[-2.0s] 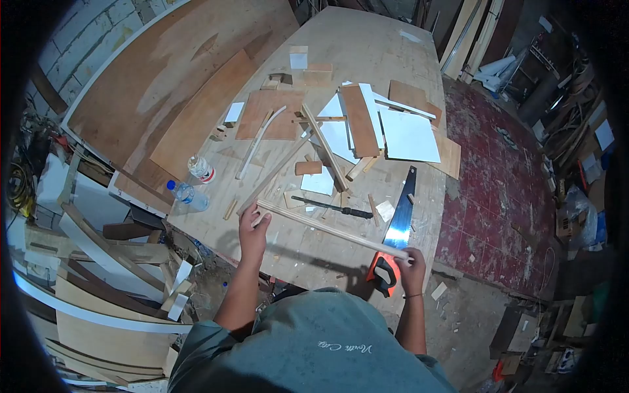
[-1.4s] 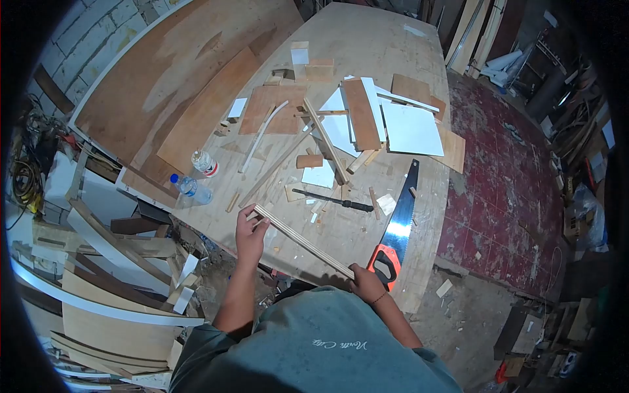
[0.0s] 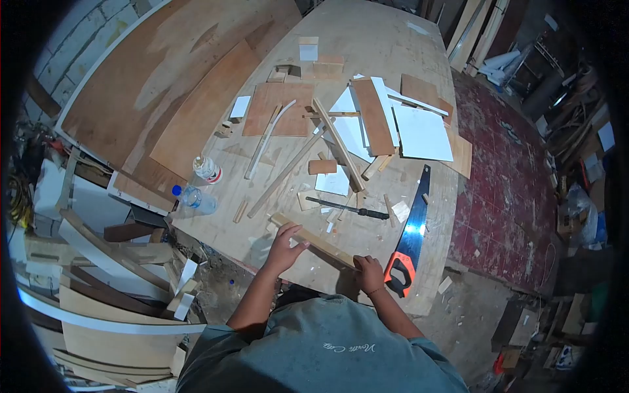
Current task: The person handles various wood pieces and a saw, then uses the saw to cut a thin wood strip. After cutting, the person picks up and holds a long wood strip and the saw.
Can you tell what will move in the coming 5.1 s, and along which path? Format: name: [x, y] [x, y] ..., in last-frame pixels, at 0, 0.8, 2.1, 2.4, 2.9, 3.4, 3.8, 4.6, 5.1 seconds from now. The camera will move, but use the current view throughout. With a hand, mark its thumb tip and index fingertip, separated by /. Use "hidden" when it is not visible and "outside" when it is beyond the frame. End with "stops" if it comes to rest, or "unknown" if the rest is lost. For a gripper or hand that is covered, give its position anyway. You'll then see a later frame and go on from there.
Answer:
long thick wood strip: [316, 243] [305, 231] [309, 239] stops
narrow reddish-brown plywood panel: [372, 116] [372, 116] [372, 116] [372, 116] [371, 109] [368, 107] [377, 96] [424, 166] [422, 167]
pale plywood panel with white back: [386, 110] [386, 110] [386, 110] [386, 110] [385, 105] [383, 103] [380, 99] [428, 122] [424, 126]
left hand: [306, 244]/[299, 226] [277, 227]/[274, 207] [278, 234]/[281, 215] stops
right hand: [355, 272]/[356, 260] [340, 246]/[343, 230] [393, 158]/[401, 156] [390, 156]/[401, 153] [366, 143]/[383, 131] [367, 141]/[383, 125] [382, 125]/[386, 116] [434, 149]/[438, 148] [418, 153]/[428, 149]

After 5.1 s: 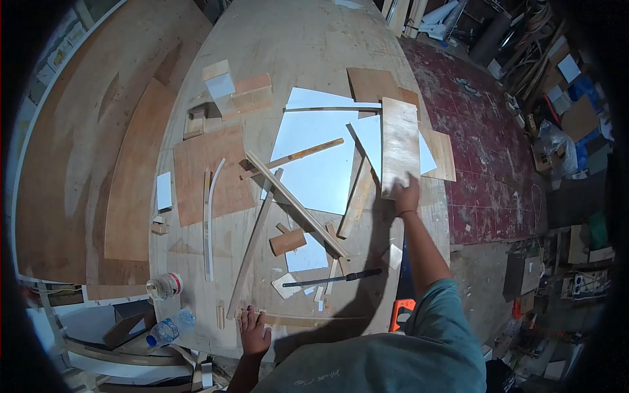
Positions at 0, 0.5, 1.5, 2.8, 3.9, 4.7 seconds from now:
narrow reddish-brown plywood panel: [408, 203] [408, 211] [408, 211] [402, 214] [403, 356] [413, 366]
pale plywood panel with white back: [400, 147] [400, 152] [400, 152] [404, 155] [377, 295] [393, 287]
left hand: [269, 332]/[263, 315] [270, 332]/[263, 314] [270, 329]/[263, 315] [269, 330]/[264, 315] [279, 333]/[269, 319] [370, 329]/[360, 312]
right hand: [397, 182]/[408, 173] [319, 211]/[343, 182] [308, 202]/[347, 178] [402, 179]/[412, 178] [392, 313]/[401, 302] [419, 305]/[419, 296]

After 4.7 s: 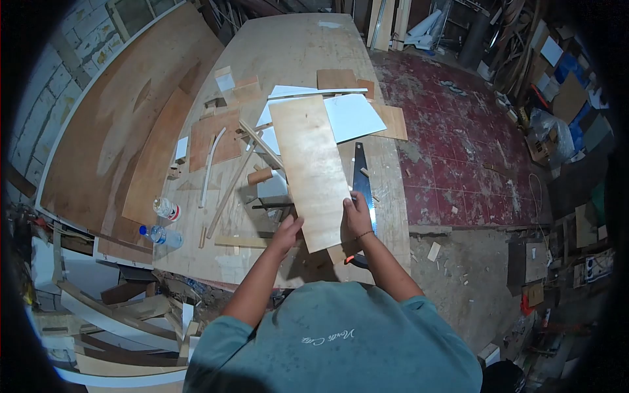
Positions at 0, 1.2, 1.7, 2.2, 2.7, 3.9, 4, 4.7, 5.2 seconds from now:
narrow reddish-brown plywood panel: [339, 253] [275, 184] [264, 189] [287, 184] [234, 200] [283, 156] [274, 146] [264, 129] [264, 129]
left hand: [302, 218]/[300, 212] [271, 193]/[279, 191] [256, 203]/[259, 204] [293, 202]/[268, 183] [255, 220]/[236, 182] [222, 262]/[228, 258] [219, 263]/[224, 259] [235, 232]/[237, 228] [237, 248]/[239, 246]
right hand: [345, 199]/[346, 195] [343, 191]/[346, 191] [329, 187]/[340, 176] [299, 206]/[298, 199] [289, 254]/[285, 223] [307, 192]/[305, 189] [295, 178]/[293, 176] [313, 205]/[343, 187] [323, 198]/[342, 199]

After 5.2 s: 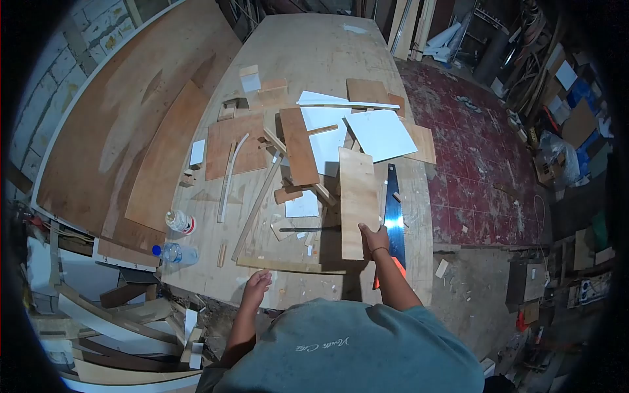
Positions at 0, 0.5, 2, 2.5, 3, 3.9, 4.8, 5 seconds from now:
long thick wood strip: [293, 266] [293, 266] [293, 266] [293, 266] [293, 266] [325, 269] [351, 279] [348, 274]
pale plywood panel with white back: [360, 203] [361, 215] [339, 242] [317, 239] [296, 235] [246, 257] [326, 221] [354, 219]
left hand: [268, 276]/[268, 271] [312, 283]/[311, 271] [337, 251]/[340, 244] [316, 259]/[314, 244] [313, 269]/[307, 258] [256, 285]/[249, 274] [311, 270]/[323, 252] [341, 274]/[340, 245]
right hand: [360, 226]/[377, 226] [365, 248]/[348, 250] [359, 266]/[360, 256] [346, 276]/[358, 246] [345, 268]/[346, 251] [368, 274]/[369, 256] [348, 280]/[349, 256] [341, 277]/[343, 251]

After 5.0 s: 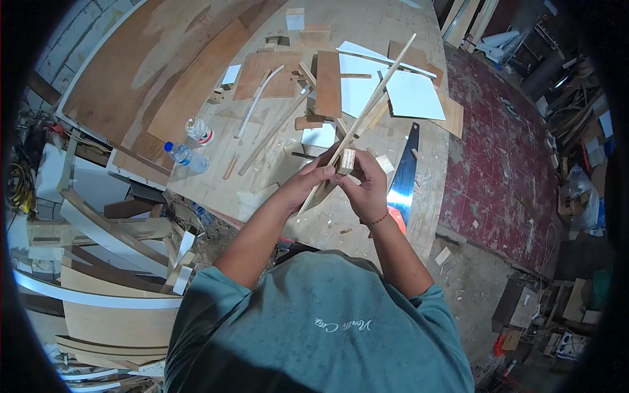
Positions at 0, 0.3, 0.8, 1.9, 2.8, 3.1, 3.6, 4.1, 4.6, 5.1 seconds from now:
long thick wood strip: [339, 169] [337, 169] [337, 169] [317, 180] [315, 182] [331, 185] [339, 182] [330, 167] [332, 167] [333, 173]
pale plywood panel with white back: [358, 120] [352, 122] [332, 122] [306, 123] [285, 152] [308, 158] [316, 156] [308, 155] [309, 152] [308, 158]
left hand: [332, 166]/[341, 151] [327, 162]/[338, 159] [309, 145]/[329, 150] [289, 120]/[320, 129] [272, 159]/[267, 144] [328, 171]/[309, 136] [336, 166]/[320, 142] [326, 160]/[311, 136] [327, 157]/[313, 136] [329, 163]/[313, 147]
right hand: [333, 178]/[341, 151] [331, 179]/[340, 149] [335, 166]/[337, 150] [313, 192]/[317, 161] [307, 189]/[311, 168] [317, 184]/[321, 166] [327, 186]/[334, 164] [320, 184]/[326, 159] [321, 182]/[325, 153] [322, 188]/[325, 158]

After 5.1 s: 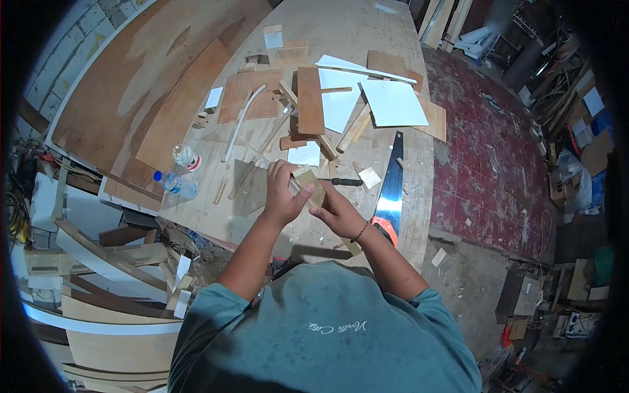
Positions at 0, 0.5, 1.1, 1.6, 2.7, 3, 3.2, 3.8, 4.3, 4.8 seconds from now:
long thick wood strip: [318, 196] [332, 207] [345, 206] [349, 205] [333, 208] [342, 193] [360, 182] [367, 191] [355, 198] [359, 203]
pale plywood panel with white back: [294, 183] [306, 188] [322, 184] [295, 168] [304, 197] [295, 185] [307, 172] [314, 185] [325, 207] [327, 211]
left hand: [314, 186]/[298, 172] [331, 193]/[310, 180] [337, 184]/[322, 177] [353, 198]/[334, 189] [334, 211]/[311, 191] [339, 178]/[319, 171] [362, 155]/[341, 152] [365, 165]/[346, 170] [346, 200]/[329, 185] [359, 208]/[336, 194]
right hand: [310, 211]/[310, 181] [319, 222]/[322, 196] [330, 222]/[335, 190] [342, 222]/[347, 200] [327, 225]/[330, 202] [334, 210]/[340, 176] [347, 199]/[358, 164] [356, 208]/[370, 173] [351, 222]/[356, 187] [352, 226]/[359, 192]

